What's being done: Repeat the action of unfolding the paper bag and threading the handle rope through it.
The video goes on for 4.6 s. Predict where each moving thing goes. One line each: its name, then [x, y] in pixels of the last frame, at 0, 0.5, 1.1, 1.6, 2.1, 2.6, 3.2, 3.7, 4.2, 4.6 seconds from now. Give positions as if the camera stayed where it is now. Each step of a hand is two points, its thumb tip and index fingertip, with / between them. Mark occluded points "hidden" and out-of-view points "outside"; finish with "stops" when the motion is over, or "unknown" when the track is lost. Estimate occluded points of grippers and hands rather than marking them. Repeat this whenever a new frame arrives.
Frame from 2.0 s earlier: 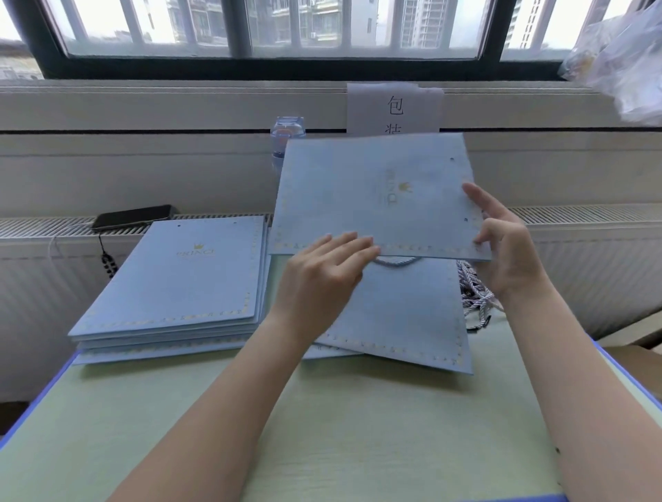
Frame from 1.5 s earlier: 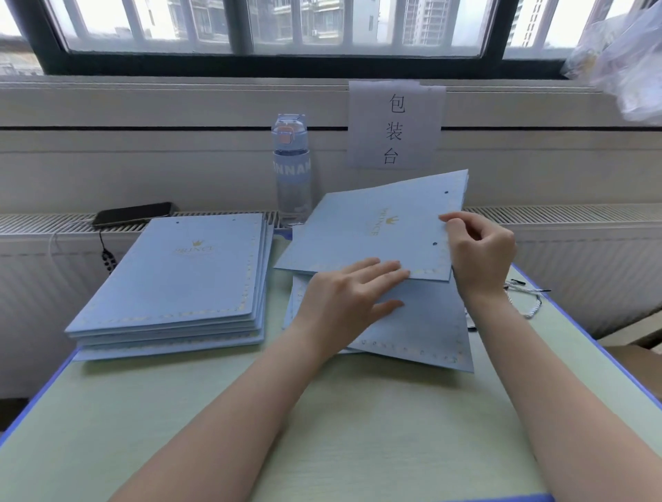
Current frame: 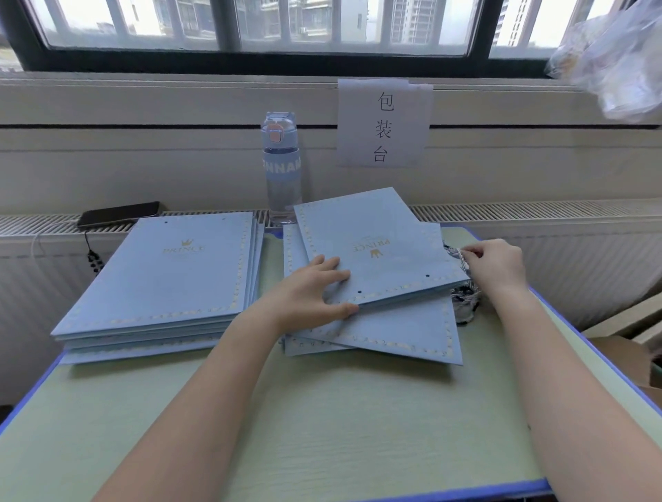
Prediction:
light blue paper bag: [372, 248] [368, 246] [362, 239] [362, 239] [362, 239] [362, 239] [362, 239] [365, 239] [367, 235] [371, 232]
twisted handle rope with black tips: [461, 260] [479, 186] [400, 206] [394, 219] [407, 223] [429, 251] [441, 259] stops
left hand: [358, 304]/[352, 264] [349, 301]/[345, 259] [354, 265]/[360, 260] [316, 237]/[327, 226] [319, 243]/[332, 235] [348, 257]/[351, 255] [351, 258]/[351, 250] [362, 292]/[329, 246] [356, 280]/[321, 231] [330, 272]/[333, 250]
right hand: [470, 254]/[462, 257] [499, 187]/[490, 183] [425, 206]/[421, 200] [436, 211]/[429, 208] [448, 216]/[439, 209] [345, 265]/[339, 246] [360, 254]/[351, 250] [367, 258]/[358, 250] [369, 253]/[358, 249] [364, 256]/[356, 250]

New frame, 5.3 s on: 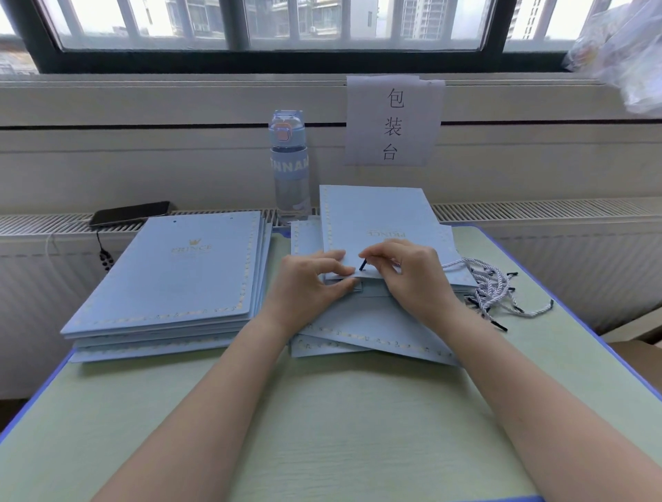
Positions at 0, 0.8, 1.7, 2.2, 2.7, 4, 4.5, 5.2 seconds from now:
light blue paper bag: [383, 232] [384, 233] [379, 234] [377, 238] [375, 233] [352, 233] [349, 238] [348, 242]
twisted handle rope with black tips: [455, 264] [456, 266] [457, 258] [454, 265] [456, 259] [384, 241] [340, 236] [340, 243]
left hand: [352, 283]/[350, 269] [361, 274]/[356, 265] [344, 263]/[336, 270] [347, 265]/[337, 275] [347, 255]/[338, 262] [292, 239]/[291, 239] [361, 284]/[361, 265] [355, 290]/[368, 284]
right hand: [371, 258]/[362, 255] [373, 259]/[365, 259] [367, 272]/[366, 264] [364, 278]/[354, 281] [366, 261]/[364, 262] [475, 215]/[483, 209] [392, 253]/[383, 242] [382, 259]/[390, 260]

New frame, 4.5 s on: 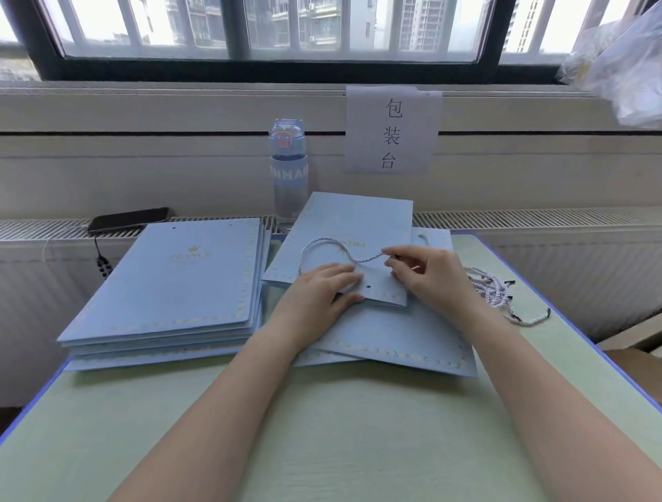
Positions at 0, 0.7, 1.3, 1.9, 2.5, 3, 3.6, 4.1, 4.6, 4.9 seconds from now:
light blue paper bag: [348, 246] [347, 250] [347, 249] [346, 248] [344, 251] [340, 250] [347, 241] [360, 232] [357, 176] [365, 147]
twisted handle rope with black tips: [339, 244] [339, 251] [333, 248] [327, 246] [319, 251] [314, 250] [349, 242] [352, 228] [304, 135] [315, 25]
left hand: [360, 292]/[360, 273] [354, 298]/[367, 292] [363, 293]/[361, 294] [361, 269]/[354, 271] [372, 281]/[365, 278] [366, 274]/[364, 277] [333, 251]/[330, 253] [337, 247]/[318, 211] [286, 177]/[286, 186] [283, 101]/[287, 115]
right hand: [390, 261]/[381, 250] [381, 267]/[389, 268] [366, 281]/[378, 286] [388, 242]/[378, 280] [381, 268]/[382, 282] [372, 271]/[376, 283] [403, 253]/[399, 252] [421, 239]/[415, 226] [428, 150]/[442, 137] [439, 155]/[439, 152]

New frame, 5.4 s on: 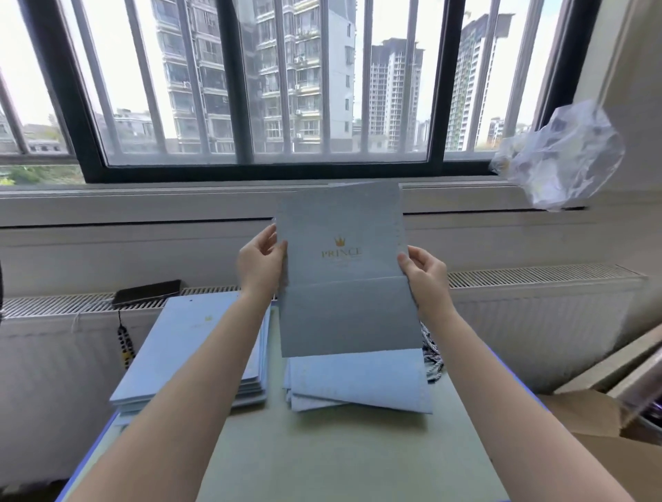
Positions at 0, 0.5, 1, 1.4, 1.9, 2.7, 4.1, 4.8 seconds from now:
light blue paper bag: [344, 269] [333, 329] [351, 299] [362, 302] [331, 332] [349, 330] [343, 332] [343, 332]
twisted handle rope with black tips: hidden hidden hidden hidden [376, 377] [395, 376] [395, 372] hidden
twisted handle rope with black tips: hidden hidden hidden hidden [418, 327] [421, 317] [352, 342] [353, 335]
left hand: [284, 242]/[273, 227] [304, 269]/[318, 252] [373, 283]/[368, 244] [394, 351]/[383, 299] [339, 378]/[350, 348] [359, 376]/[363, 375] [327, 342]/[334, 336] [327, 335]/[312, 323]
right hand: [398, 256]/[392, 253] [405, 275]/[432, 260] [401, 264]/[409, 252] [424, 301]/[439, 294] [420, 309]/[414, 323] [436, 309]/[433, 307] [359, 323]/[354, 310] [329, 337]/[327, 339]

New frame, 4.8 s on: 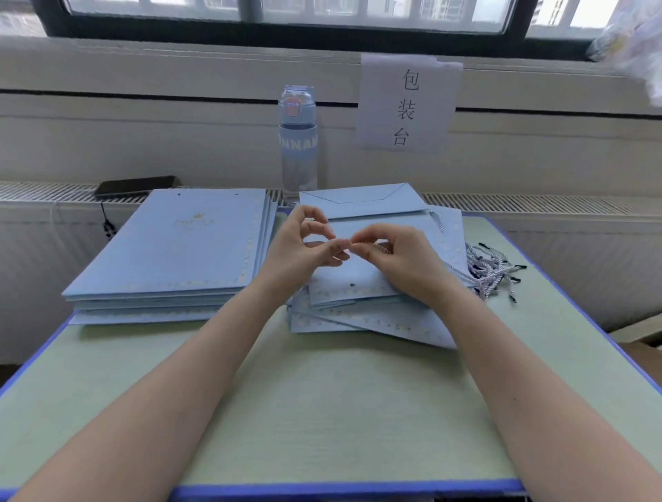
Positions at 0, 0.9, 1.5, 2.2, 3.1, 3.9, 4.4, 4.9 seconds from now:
light blue paper bag: [372, 243] [395, 233] [392, 234] [383, 232] [376, 216] [363, 222] [361, 230] [360, 233]
twisted handle rope with black tips: hidden hidden hidden hidden [395, 246] [370, 276] [367, 289] [369, 289]
twisted handle rope with black tips: [383, 245] [454, 256] [465, 264] [357, 258] [387, 216] [363, 239] [352, 241] [352, 244]
left hand: [347, 242]/[328, 223] [339, 273]/[337, 273] [351, 248]/[347, 248] [346, 238]/[342, 236] [306, 213]/[306, 209] [358, 266]/[360, 258] [348, 272]/[355, 270] [361, 258]/[360, 256]
right hand: [349, 245]/[347, 247] [367, 255]/[358, 258] [365, 242]/[360, 259] [368, 253]/[347, 251] [457, 218]/[452, 204] [404, 226]/[399, 217] [392, 257]/[381, 257] [392, 254]/[378, 254]

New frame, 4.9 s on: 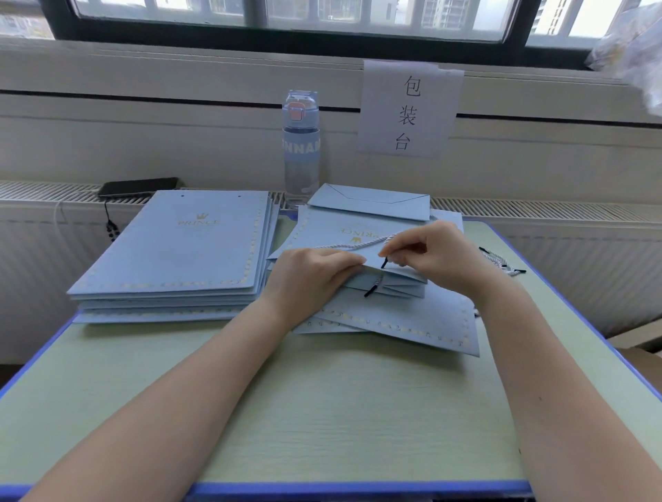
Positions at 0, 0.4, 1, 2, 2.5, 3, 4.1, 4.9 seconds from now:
light blue paper bag: [362, 236] [356, 235] [341, 234] [341, 232] [341, 232] [341, 232] [367, 177] [362, 197]
twisted handle rope with black tips: [370, 291] [371, 287] [368, 290] [369, 287] [369, 287] [369, 287] [378, 259] [373, 156]
left hand: [362, 261]/[362, 258] [360, 247]/[354, 247] [355, 245]/[348, 245] [322, 250]/[318, 247] [305, 226]/[305, 231] [338, 269]/[328, 229] [286, 188]/[282, 168] [299, 178]/[270, 144]
right hand: [393, 257]/[379, 257] [386, 249]/[381, 253] [391, 265]/[364, 259] [387, 257]/[378, 258] [401, 229]/[391, 230] [397, 232]/[393, 213] [457, 166]/[437, 176] [437, 172]/[428, 157]

